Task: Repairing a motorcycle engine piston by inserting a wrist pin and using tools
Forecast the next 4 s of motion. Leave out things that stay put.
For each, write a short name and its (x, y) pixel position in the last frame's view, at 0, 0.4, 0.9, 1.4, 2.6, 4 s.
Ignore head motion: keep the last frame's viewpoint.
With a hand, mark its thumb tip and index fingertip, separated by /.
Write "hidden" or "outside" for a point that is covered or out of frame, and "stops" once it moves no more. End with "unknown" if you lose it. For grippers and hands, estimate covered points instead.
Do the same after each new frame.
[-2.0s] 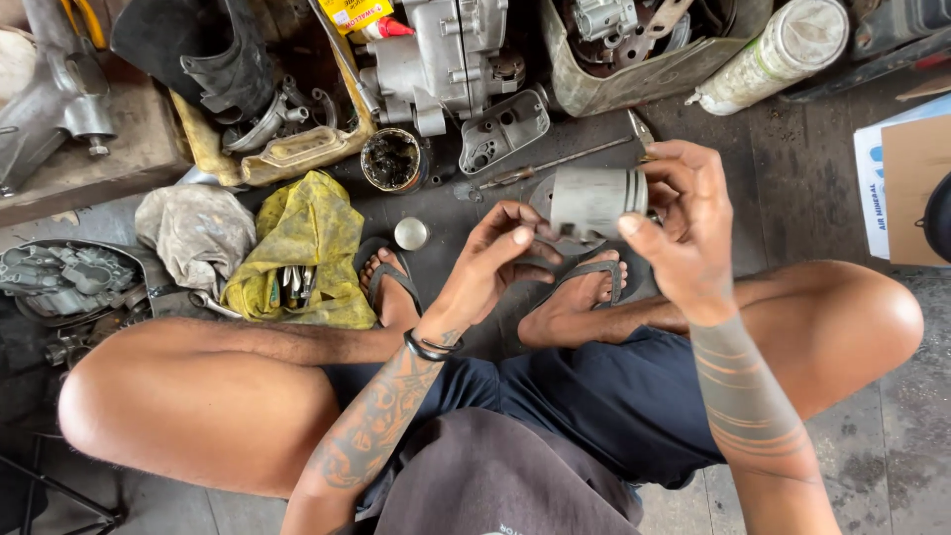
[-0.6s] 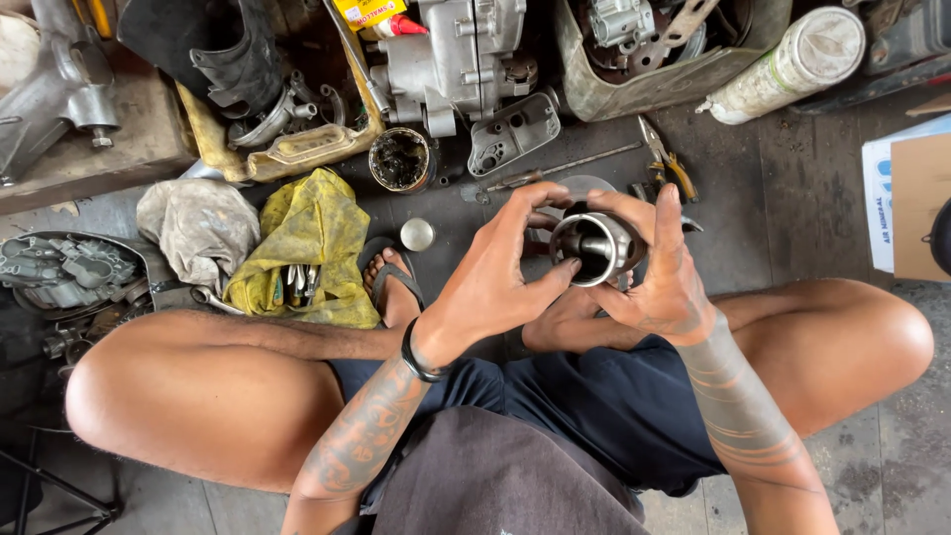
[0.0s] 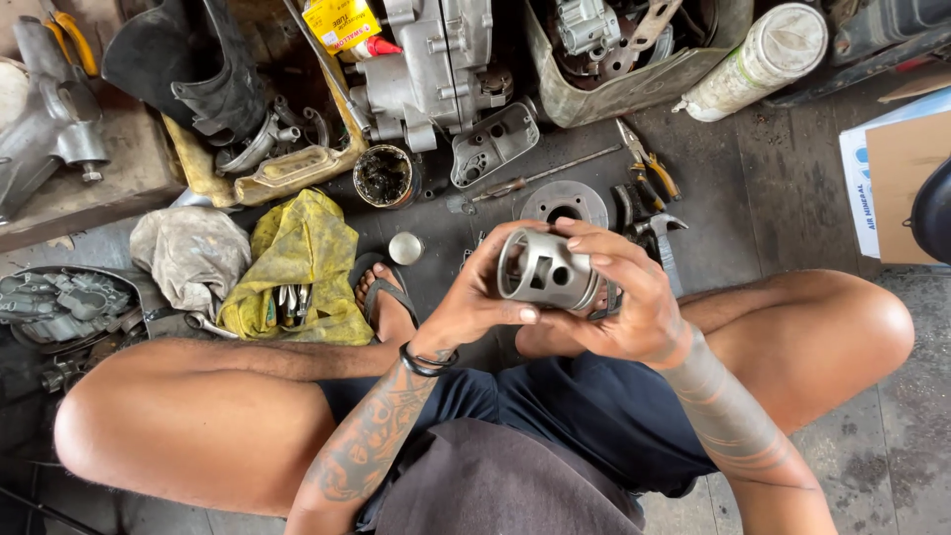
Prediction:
shiny silver piston: (550, 272) (514, 275) (524, 289) (529, 301) (384, 213) (438, 218)
yellow-handled long-nose pliers: (645, 160) (645, 160) (645, 160) (645, 160) (645, 160) (526, 278)
steel wrist pin: (533, 264) (509, 275) (525, 289) (533, 294) hidden hidden
left hand: (538, 318)/(539, 225) (536, 328)/(509, 235) (531, 331)/(529, 242) (528, 329)/(537, 258) (329, 208)/(411, 191) (398, 206)/(448, 189)
right hand: (536, 311)/(596, 252) (573, 371)/(600, 314) (618, 437)/(599, 399) (626, 428)/(605, 383) (644, 181)/(666, 158) (612, 307)/(596, 248)

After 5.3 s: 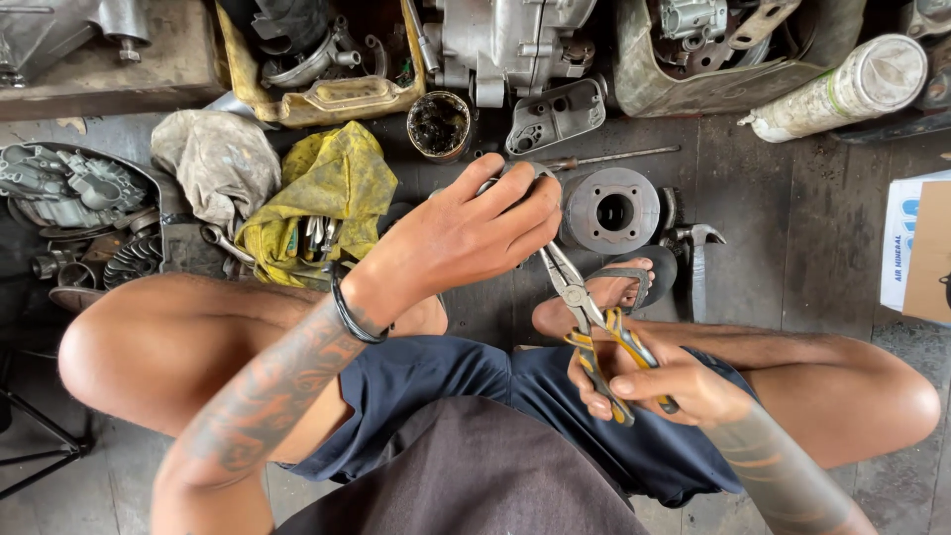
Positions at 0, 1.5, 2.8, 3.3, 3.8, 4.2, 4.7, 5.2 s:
shiny silver piston: (532, 181) (509, 166) hidden (614, 119) stops
dull grey piston: (431, 203) (431, 203) (431, 203) (431, 203) (433, 191) (414, 115) (459, 31) (490, 44)
yellow-handled long-nose pliers: (591, 324) (753, 319) (782, 278) (706, 279) (642, 276) (680, 230) (747, 164) (736, 183)
steel wrist pin: hidden (768, 213) (835, 189) (718, 187) (605, 201) (577, 165) (600, 97) (591, 121)
left hand: (530, 201)/(538, 196) (518, 206)/(516, 153) (589, 141)/(611, 128) (410, 237)/(402, 176) (448, 216)/(431, 169) (414, 181)/(415, 70) (473, 120)/outside (491, 132)/outside
right hand: (616, 388)/(581, 352) (716, 369)/(714, 353) (737, 306)/(744, 273) (671, 316)/(675, 282) (638, 322)/(634, 282) (705, 270)/(706, 200) (796, 207)/(815, 103) (787, 228)/(801, 112)

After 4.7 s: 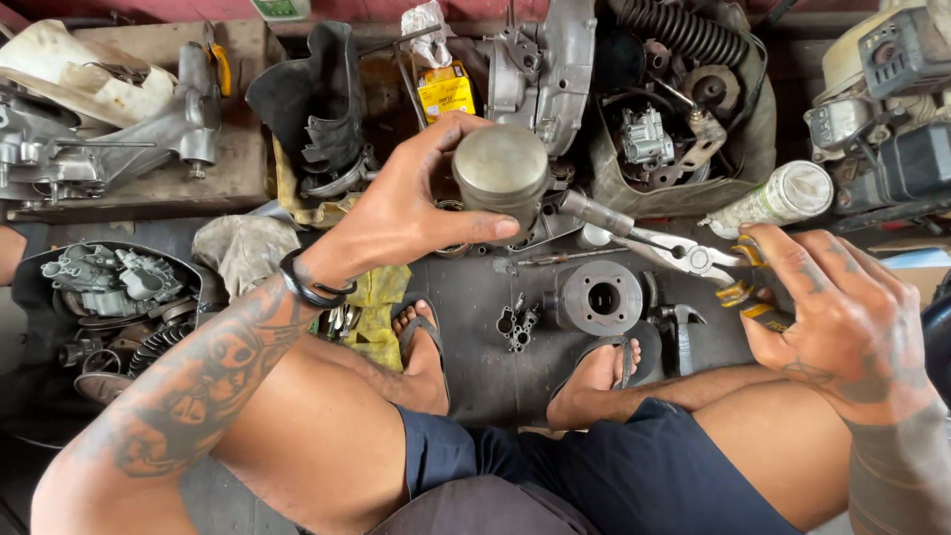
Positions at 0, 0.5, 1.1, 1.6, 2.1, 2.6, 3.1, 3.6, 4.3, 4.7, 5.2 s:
dull grey piston: (501, 175) (520, 180) (528, 191) (523, 189) (527, 205) (527, 193) (526, 208) (523, 201) (519, 225) (500, 215) (520, 208)
yellow-handled long-nose pliers: (716, 265) (710, 278) (696, 284) (691, 285) (684, 294) (679, 291) (647, 323) (654, 293) (633, 332) (648, 325) (715, 275)
steel wrist pin: (596, 214) (589, 231) (578, 241) (579, 239) (578, 252) (574, 247) (561, 261) (565, 248) (549, 281) (537, 262) (558, 176)
left hand: (509, 234)/(507, 142) (518, 241)/(524, 153) (526, 254)/(534, 167) (524, 252)/(528, 152) (515, 262)/(534, 162) (525, 256)/(527, 153) (515, 267)/(529, 167) (511, 256)/(525, 158) (497, 278)/(528, 181) (491, 260)/(504, 182) (493, 200)/(528, 187)
right hand: (760, 298)/(757, 222) (757, 315)/(749, 227) (755, 321)/(738, 232) (736, 313)/(733, 234) (728, 332)/(719, 243) (718, 312)/(713, 239) (690, 377)/(643, 329) (690, 337)/(678, 265) (669, 390)/(632, 354) (693, 377)/(629, 355) (693, 347)/(719, 244)

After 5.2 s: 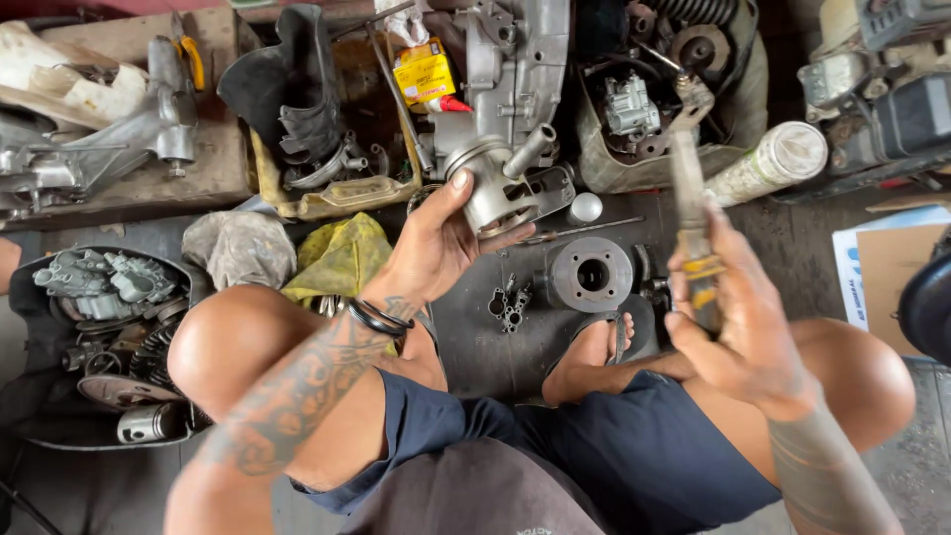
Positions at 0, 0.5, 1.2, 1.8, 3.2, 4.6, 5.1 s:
dull grey piston: (492, 187) (530, 224) (541, 231) (536, 238) (550, 244) (539, 244) (535, 235)
yellow-handled long-nose pliers: (694, 245) (651, 225) (774, 264) (637, 268) (655, 289) (656, 281) (769, 278)
steel wrist pin: (529, 152) (575, 215) (603, 226) (585, 239) (608, 256) (593, 247) (585, 238)
left hand: (462, 180)/(501, 164) (511, 235)/(537, 200) (528, 251)/(548, 194) (524, 246)/(539, 212) (548, 264)/(560, 204) (545, 253)/(549, 217) (538, 236)/(541, 202)
right hand: (674, 320)/(696, 213) (672, 293)/(659, 181) (795, 256)/(771, 234) (656, 325)/(640, 242) (637, 324)/(672, 266) (647, 322)/(659, 255) (714, 291)/(746, 267)

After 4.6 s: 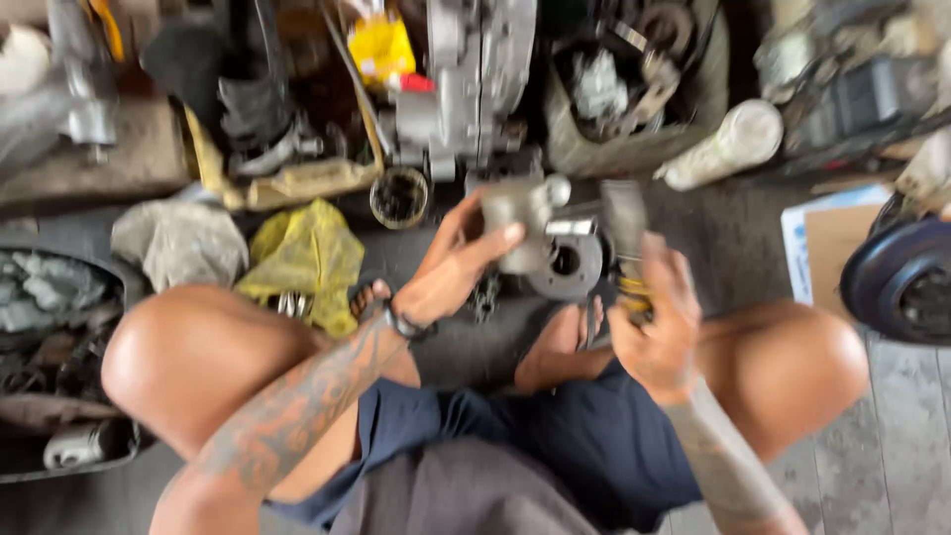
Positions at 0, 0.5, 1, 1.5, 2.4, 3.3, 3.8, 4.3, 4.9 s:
dull grey piston: (516, 226) (511, 217) (472, 194) (456, 186) (466, 209) (486, 236) (479, 208) (463, 224) (396, 172)
yellow-handled long-nose pliers: (630, 260) (740, 254) (738, 243) (591, 321) (579, 326) (583, 344) (580, 298) (568, 321) (611, 268)
steel wrist pin: (571, 227) (562, 219) (523, 195) (512, 238) (516, 264) (527, 287) (524, 256) (507, 269) (408, 111)
left hand: (523, 236)/(524, 198) (515, 218)/(515, 183) (454, 200)/(475, 163) (457, 248)/(469, 147) (463, 272)/(486, 165) (483, 293)/(505, 196) (497, 247)/(478, 194) (471, 277)/(474, 192) (357, 150)/(408, 141)
right hand: (620, 300)/(633, 234) (689, 268)/(720, 243) (709, 311)/(741, 239) (641, 390)/(614, 384) (637, 393)/(591, 386) (588, 401)/(587, 394) (608, 335)/(602, 309) (598, 381)/(547, 349) (617, 321)/(598, 308)

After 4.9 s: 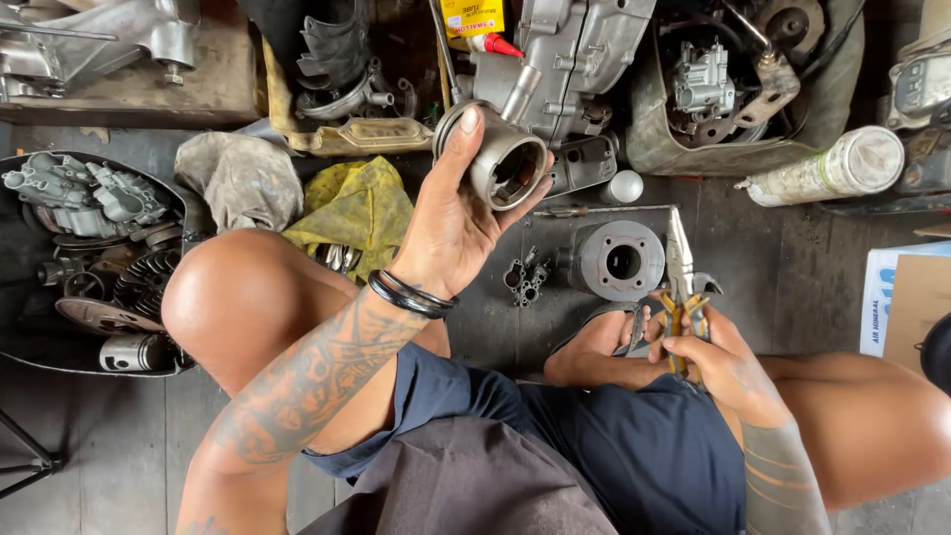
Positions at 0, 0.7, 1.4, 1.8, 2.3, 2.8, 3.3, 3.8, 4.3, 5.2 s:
dull grey piston: (493, 155) (508, 168) (526, 182) (531, 194) (545, 206) (535, 215) (543, 231) (529, 247) (546, 283) (547, 290)
yellow-handled long-nose pliers: (679, 290) (656, 296) (652, 296) (650, 294) (650, 293) (651, 300) (668, 297) (643, 333) (619, 355) (605, 370)
steel wrist pin: (520, 94) (540, 111) (566, 135) (578, 151) (598, 162) (598, 198) (603, 220) (592, 255) (568, 303) (565, 321)
left hand: (466, 125)/(508, 124) (459, 138)/(514, 134) (482, 156)/(521, 160) (486, 158)/(533, 167) (502, 166)/(546, 175) (545, 258)/(544, 160) (539, 278)/(556, 181) (509, 275)/(579, 214) (517, 301)/(588, 271) (512, 303)/(583, 284)
right hand: (674, 345)/(657, 328) (653, 350)/(635, 338) (653, 350)/(628, 312) (651, 349)/(627, 311) (650, 350)/(627, 308) (631, 363)/(625, 316) (650, 357)/(635, 311) (653, 391)/(619, 327) (652, 415)/(604, 393) (636, 422)/(564, 371)

